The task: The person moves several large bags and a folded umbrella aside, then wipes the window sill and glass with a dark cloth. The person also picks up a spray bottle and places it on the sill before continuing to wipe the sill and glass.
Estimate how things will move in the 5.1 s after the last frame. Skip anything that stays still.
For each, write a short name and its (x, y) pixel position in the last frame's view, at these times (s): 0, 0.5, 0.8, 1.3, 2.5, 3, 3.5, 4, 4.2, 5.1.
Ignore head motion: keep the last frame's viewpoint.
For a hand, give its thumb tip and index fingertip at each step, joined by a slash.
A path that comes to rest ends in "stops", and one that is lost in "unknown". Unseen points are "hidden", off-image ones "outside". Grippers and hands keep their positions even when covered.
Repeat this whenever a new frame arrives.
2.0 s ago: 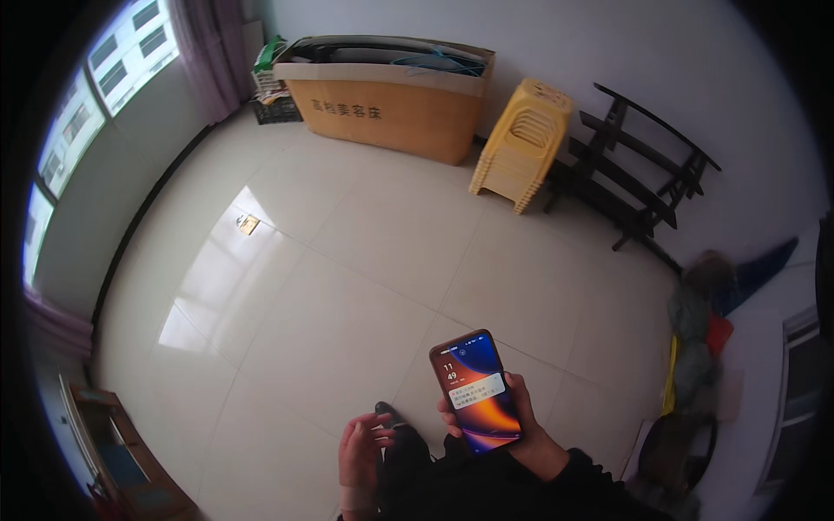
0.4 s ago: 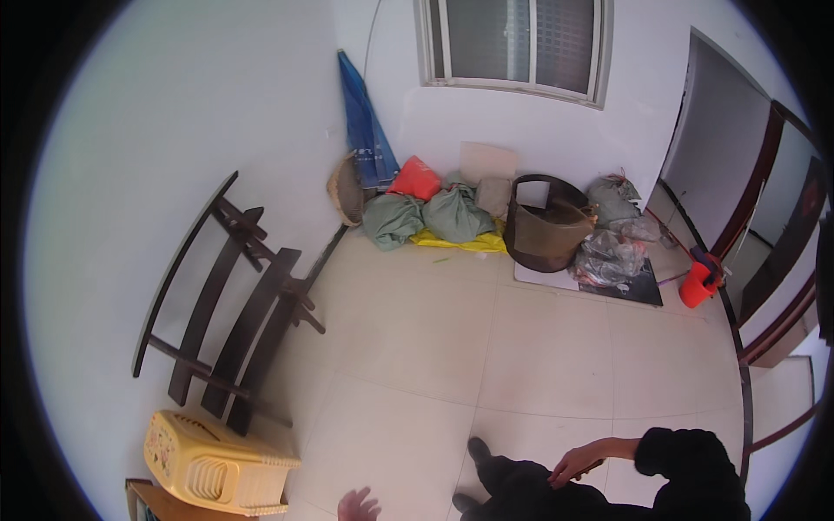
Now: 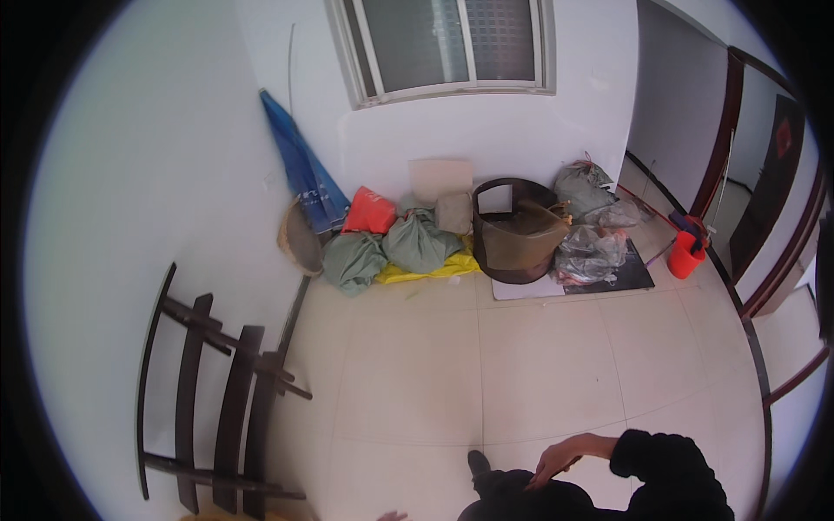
smartphone: (547, 474) (513, 437) (503, 403) hidden hidden hidden hidden hidden hidden hidden
small grey bucket: (453, 214) (453, 214) (453, 214) (453, 214) (453, 214) (453, 214) (456, 221) (437, 217) (431, 194) (499, 213)
left hand: (385, 513)/(394, 506) (384, 503)/(394, 503) (370, 463)/(380, 467) (336, 398)/(341, 403) (381, 284)/(386, 291) (383, 270)/(386, 277) (393, 291)/(395, 298) (403, 269)/(405, 273) (400, 284)/(402, 290) (410, 280)/(410, 287)
right hand: (536, 486)/(543, 484) (518, 442)/(519, 447) (501, 405)/(506, 414) (458, 336)/(461, 346) (446, 222)/(449, 231) (460, 208)/(462, 207) (467, 213)/(471, 210) (430, 212)/(435, 216) (436, 187)/(442, 191) (505, 206)/(505, 201)

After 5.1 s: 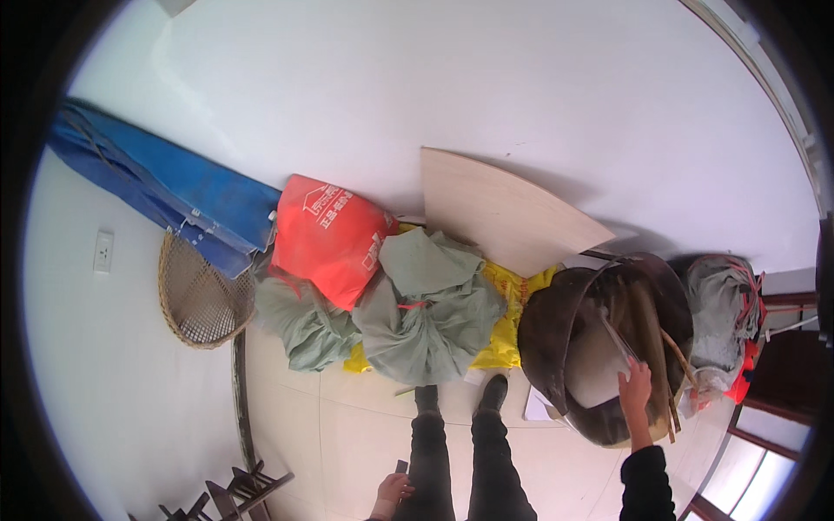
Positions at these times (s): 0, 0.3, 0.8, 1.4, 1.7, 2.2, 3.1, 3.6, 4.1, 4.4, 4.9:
small grey bucket: (599, 361) (598, 338) stops
green sack with red tie: (425, 313) (425, 313) (434, 311) (439, 355) (440, 361) (439, 355) (448, 369) (444, 379) (441, 390) (439, 387) (444, 366)
left hand: (405, 477)/(405, 476) (433, 480)/(434, 478) (433, 489)/(437, 485) (428, 481)/(431, 478) (426, 479)/(430, 476) (420, 472)/(423, 470) (407, 479)/(408, 477) stops
right hand: (617, 376)/(625, 360) (474, 378)/(465, 364) (448, 334)/(440, 323) (460, 409)/(462, 394) (456, 414)/(457, 396) (464, 401)/(466, 374) (479, 390)/(482, 383) (475, 412)/(475, 406) (468, 416)/(475, 408) (469, 406)/(469, 401) (496, 355)/(487, 353)

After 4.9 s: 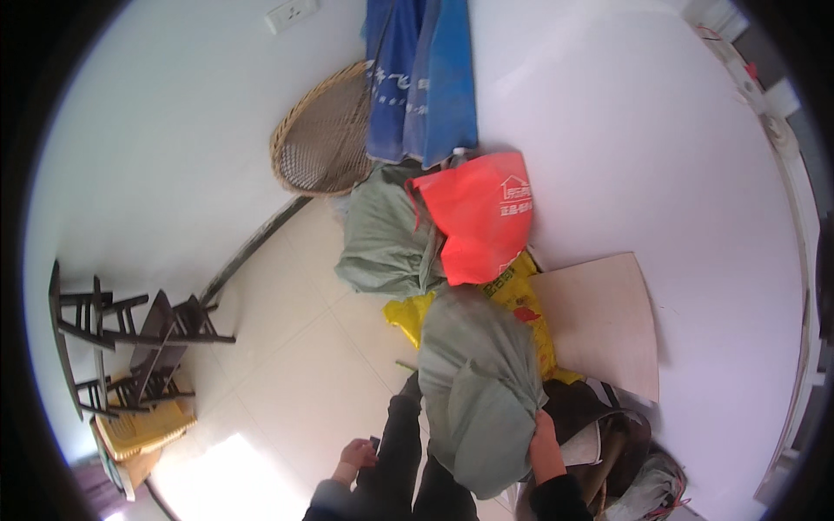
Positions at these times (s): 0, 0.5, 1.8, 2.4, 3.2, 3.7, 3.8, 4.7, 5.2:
green sack with red tie: (480, 384) (510, 364) (525, 352) stops
red tote bag of bottles: (478, 215) (478, 215) (478, 215) (478, 215) (476, 222) (461, 253) (454, 264) (449, 277) (448, 268)
left hand: (370, 444)/(369, 442) (368, 452)/(368, 452) (347, 423)/(345, 423) (367, 315)/(363, 314) (504, 233)/(497, 232) (471, 361)/(467, 359) (462, 372)/(459, 372) (341, 285)/(340, 278) (374, 267)/(376, 275)
right hand: (534, 410)/(527, 403) (567, 378)/(559, 374) (490, 477)/(495, 480) (452, 492)/(451, 491) (392, 461)/(387, 464) (460, 285)/(484, 276) (456, 293)/(472, 286) (488, 300)/(500, 288) (495, 302)/(502, 287)

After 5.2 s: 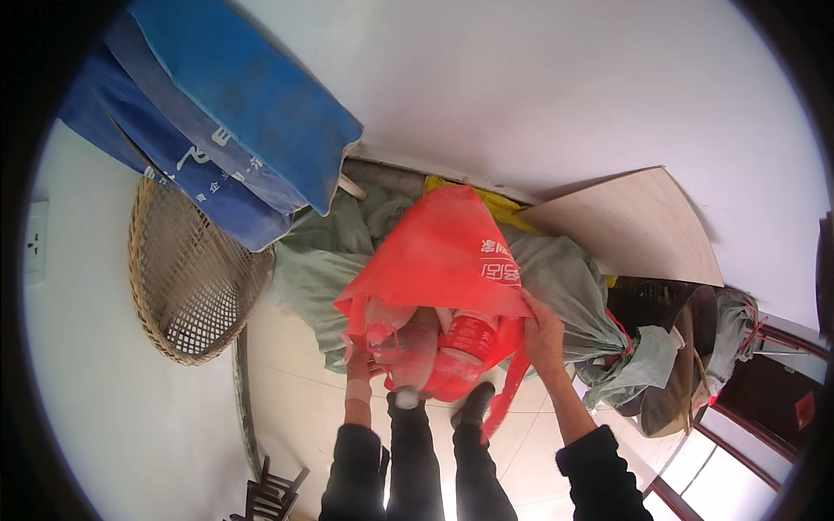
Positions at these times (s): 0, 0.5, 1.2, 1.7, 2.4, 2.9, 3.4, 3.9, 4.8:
red tote bag of bottles: (438, 289) (449, 286) (605, 413) (499, 356) (503, 360) (500, 356) (553, 434) (680, 432) (681, 386)
left hand: (364, 343)/(371, 346) (355, 346)/(361, 331) (432, 485)/(440, 433) (450, 358)/(446, 330) (423, 380)/(418, 359) (425, 370)/(422, 361) (473, 443)/(480, 431) (645, 434)/(645, 427) (437, 436)/(433, 434)
right hand: (530, 317)/(525, 293) (531, 326)/(519, 314) (693, 459)/(687, 447) (593, 437)/(588, 433) (559, 378)/(573, 354) (582, 382)/(584, 356) (644, 459)/(642, 447) (720, 461)/(722, 452) (713, 404)/(727, 391)

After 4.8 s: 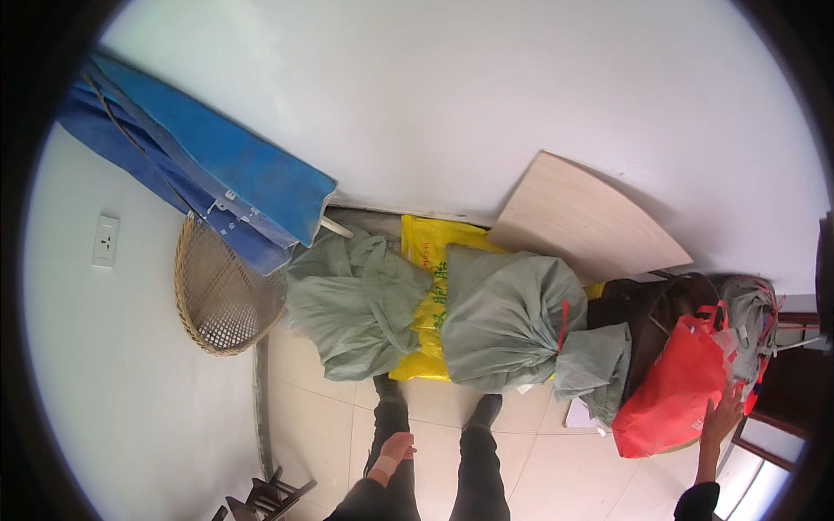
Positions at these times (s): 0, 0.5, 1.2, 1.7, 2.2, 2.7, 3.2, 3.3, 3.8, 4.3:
long thin metal rod: (124, 130) (124, 130) (124, 130) (124, 130) (124, 130) (124, 130) hidden hidden hidden (87, 192)
left hand: (410, 438)/(409, 438) (394, 457)/(384, 446) (384, 453)/(376, 443) (386, 445)/(378, 436) (358, 406)/(352, 397) (133, 136)/(124, 133) (139, 90)/(143, 93) (137, 95)/(140, 98) (137, 146)/(137, 150) (90, 196)/(93, 204)
right hand: (716, 402)/(730, 383) (433, 350)/(443, 324) (370, 325)/(383, 313) (361, 327)/(366, 325) (398, 314)/(410, 302) (441, 384)/(447, 381) (444, 406)/(453, 391) (452, 411)/(459, 396) (478, 399)/(482, 382) (193, 165)/(196, 139)

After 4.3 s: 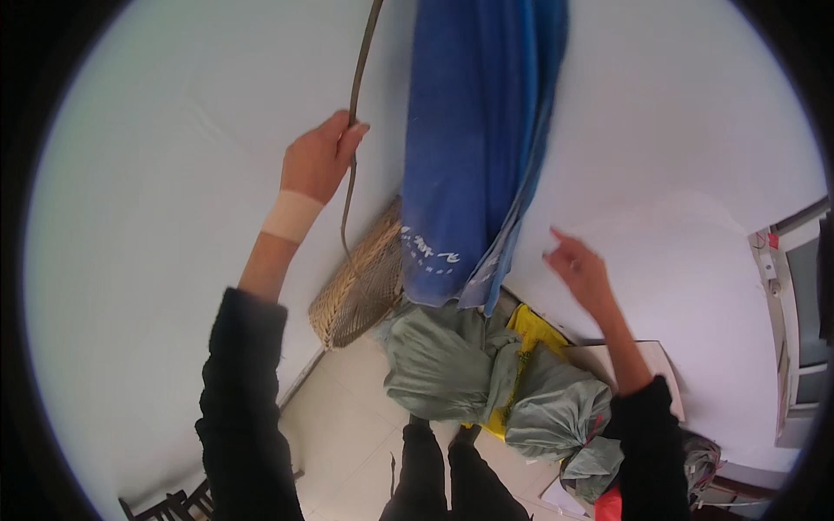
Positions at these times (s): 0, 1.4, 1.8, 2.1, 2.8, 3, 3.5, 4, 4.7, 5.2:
small white box with red part: (769, 260) (769, 260) (769, 260) (769, 260) (769, 260) (769, 260) (769, 260) (769, 260) (767, 254) (771, 219)
left hand: (366, 126)/(348, 134) (295, 249)/(283, 224) (394, 434)/(383, 424) (446, 447)/(435, 429) (435, 441)/(429, 437) (454, 444)/(447, 440) (550, 429)/(541, 426) (510, 427)/(504, 424) (741, 251)/(748, 230) (745, 214)/(746, 200)
right hand: (549, 259)/(554, 230) outside outside outside outside outside outside (576, 519)/(577, 519) (565, 516)/(570, 509) (592, 505)/(598, 496)

